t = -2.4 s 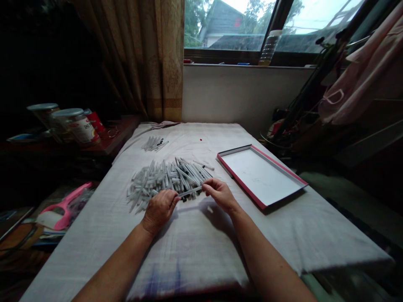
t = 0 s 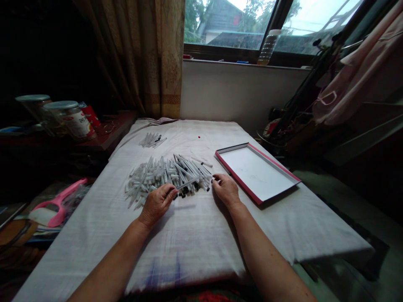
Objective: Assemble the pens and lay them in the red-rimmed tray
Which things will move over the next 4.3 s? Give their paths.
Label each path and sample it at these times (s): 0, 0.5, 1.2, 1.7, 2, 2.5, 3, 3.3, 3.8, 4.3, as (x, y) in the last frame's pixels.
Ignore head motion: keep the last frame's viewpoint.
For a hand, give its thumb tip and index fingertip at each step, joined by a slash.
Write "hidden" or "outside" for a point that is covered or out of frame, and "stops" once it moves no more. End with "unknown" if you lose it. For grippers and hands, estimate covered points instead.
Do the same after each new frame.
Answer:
translucent white pen: (186, 185) (188, 184) (188, 183) (191, 187) (199, 179) (208, 170) (218, 165) (219, 166) (206, 158) (201, 149)
pile of white pen parts: (167, 175) (167, 175) (167, 175) (167, 175) (167, 175) (167, 175) (167, 175) (171, 175) (173, 174) (182, 165)
left hand: (177, 190)/(176, 194) (177, 191)/(176, 194) (174, 191)/(177, 185) (180, 196)/(177, 193) (171, 188)/(171, 198) (169, 173)/(168, 167) (163, 176)/(165, 170) (162, 178)/(155, 168) (163, 189)/(148, 170) (184, 175)/(168, 159)
right hand: (214, 180)/(211, 177) (215, 171)/(214, 173) (213, 175)/(211, 179) (203, 179)/(203, 191) (212, 176)/(212, 183) (214, 173)/(212, 174) (221, 175)/(224, 176) (224, 177)/(227, 177) (210, 174)/(207, 173) (202, 166)/(200, 165)

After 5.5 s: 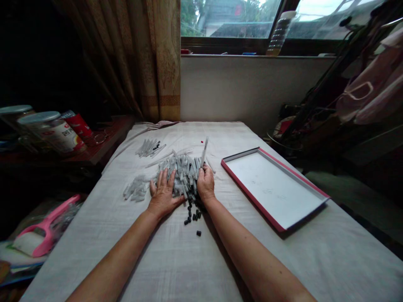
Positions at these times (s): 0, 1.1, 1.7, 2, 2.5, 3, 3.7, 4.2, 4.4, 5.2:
translucent white pen: (204, 154) (217, 162) (192, 198) stops
left hand: (183, 194)/(174, 172) (194, 202)/(200, 198) (178, 204)/(177, 200) (178, 204)/(178, 201) (177, 203)/(179, 199) (176, 203)/(178, 201) (178, 203)/(179, 202) (178, 204)/(178, 203) (179, 204)/(178, 210) (178, 205)/(179, 209)
right hand: (202, 170)/(200, 168) (217, 179)/(218, 181) (206, 193)/(206, 196) (206, 190)/(210, 202) (206, 190)/(207, 202) (206, 192)/(203, 193) (206, 194)/(204, 192) (206, 194)/(204, 194) stops

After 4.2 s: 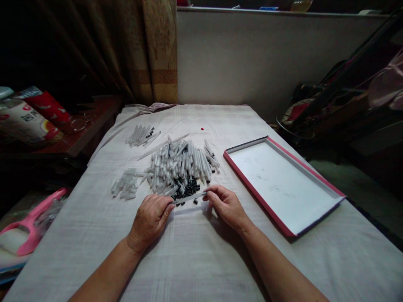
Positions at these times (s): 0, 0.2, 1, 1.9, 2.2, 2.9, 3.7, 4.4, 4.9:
translucent white pen: (190, 198) (190, 200) (190, 198) (186, 193) (189, 205) (201, 186) hidden hidden hidden
pile of white pen parts: (180, 164) (180, 164) (180, 164) (180, 164) (180, 164) (180, 164) (173, 166) (168, 165) (170, 161)
left hand: (172, 206)/(173, 203) (173, 207)/(173, 211) (172, 207)/(173, 210) (171, 205)/(171, 199) (179, 213)/(177, 210) (162, 198)/(165, 193) (150, 179)/(144, 168) (156, 177)/(153, 160) (170, 196)/(172, 178)
right hand: (206, 194)/(203, 193) (208, 196)/(205, 195) (209, 194)/(206, 195) (220, 184)/(221, 183) (200, 198)/(203, 209) (216, 187)/(211, 187) (191, 168)/(199, 157) (186, 184)/(171, 162) (190, 198)/(188, 173)

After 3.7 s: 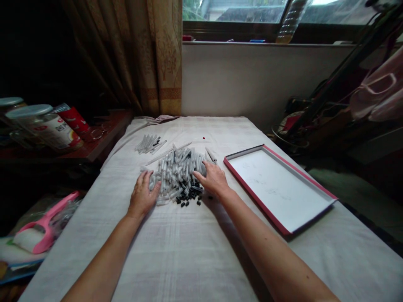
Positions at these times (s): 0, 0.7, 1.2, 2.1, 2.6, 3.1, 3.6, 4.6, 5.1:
pile of white pen parts: (178, 170) (174, 170) (176, 166) (177, 163) stops
left hand: (158, 182)/(152, 172) (163, 181)/(160, 165) (175, 198)/(177, 181) (177, 206)/(180, 189) (192, 175)/(192, 167) (161, 194)/(157, 179) (173, 193)/(178, 183) (166, 203)/(168, 194) (166, 201)/(168, 193)
right hand: (194, 173)/(202, 163) (190, 187)/(177, 167) (193, 200)/(192, 177) (203, 195)/(203, 182) (210, 190)/(212, 179) (205, 184)/(204, 186) (209, 182)/(206, 184) (207, 184)/(204, 186) (201, 187)/(199, 184)

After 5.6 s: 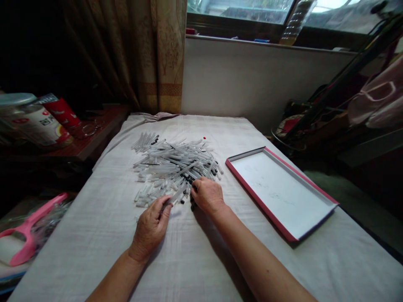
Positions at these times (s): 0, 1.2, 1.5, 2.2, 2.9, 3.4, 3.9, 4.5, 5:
translucent white pen: (176, 196) (180, 199) (182, 200) (180, 199) (185, 201) (188, 204) stops
thin pen refill: hidden (216, 184) (208, 186) hidden hidden hidden hidden hidden hidden
small black pen cap: hidden hidden hidden (193, 202) (200, 195) (199, 200) (203, 203) stops
left hand: (169, 206)/(171, 198) (171, 207)/(174, 200) (173, 209)/(177, 202) (173, 208)/(175, 200) (176, 211)/(179, 203) (178, 213)/(182, 205) stops
right hand: (192, 188)/(193, 191) (231, 172)/(227, 175) (221, 177)/(217, 178) (195, 201)/(191, 201) (204, 196)/(200, 192) (202, 202)/(195, 199) (203, 199)/(204, 212) (202, 204)/(200, 199) (203, 203)/(202, 207)

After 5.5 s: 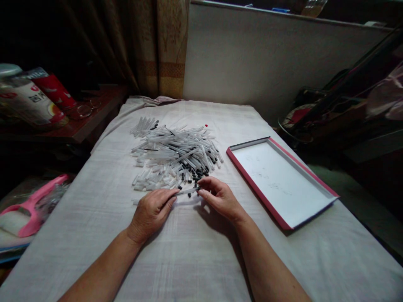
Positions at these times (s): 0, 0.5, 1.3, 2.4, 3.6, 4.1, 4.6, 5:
translucent white pen: (186, 191) (186, 192) (183, 184) (168, 186) (167, 184) (180, 195) (187, 197) (187, 201)
small black pen cap: (198, 189) (199, 188) (205, 183) (141, 183) hidden hidden hidden hidden
clear pen cap: hidden hidden hidden hidden (193, 178) (201, 190) (199, 193) (197, 199)
left hand: (175, 199)/(180, 192) (175, 199)/(180, 192) (169, 191)/(163, 176) (154, 183)/(149, 184) (169, 192)/(171, 182) (178, 205)/(184, 190) (180, 207)/(187, 194) (182, 210)/(187, 200)
right hand: (199, 191)/(197, 187) (200, 189)/(198, 191) (203, 181)/(205, 188) (190, 186)/(194, 199) (190, 177)/(190, 177) (199, 195)/(199, 194) (201, 196)/(196, 192) (199, 201)/(193, 198)

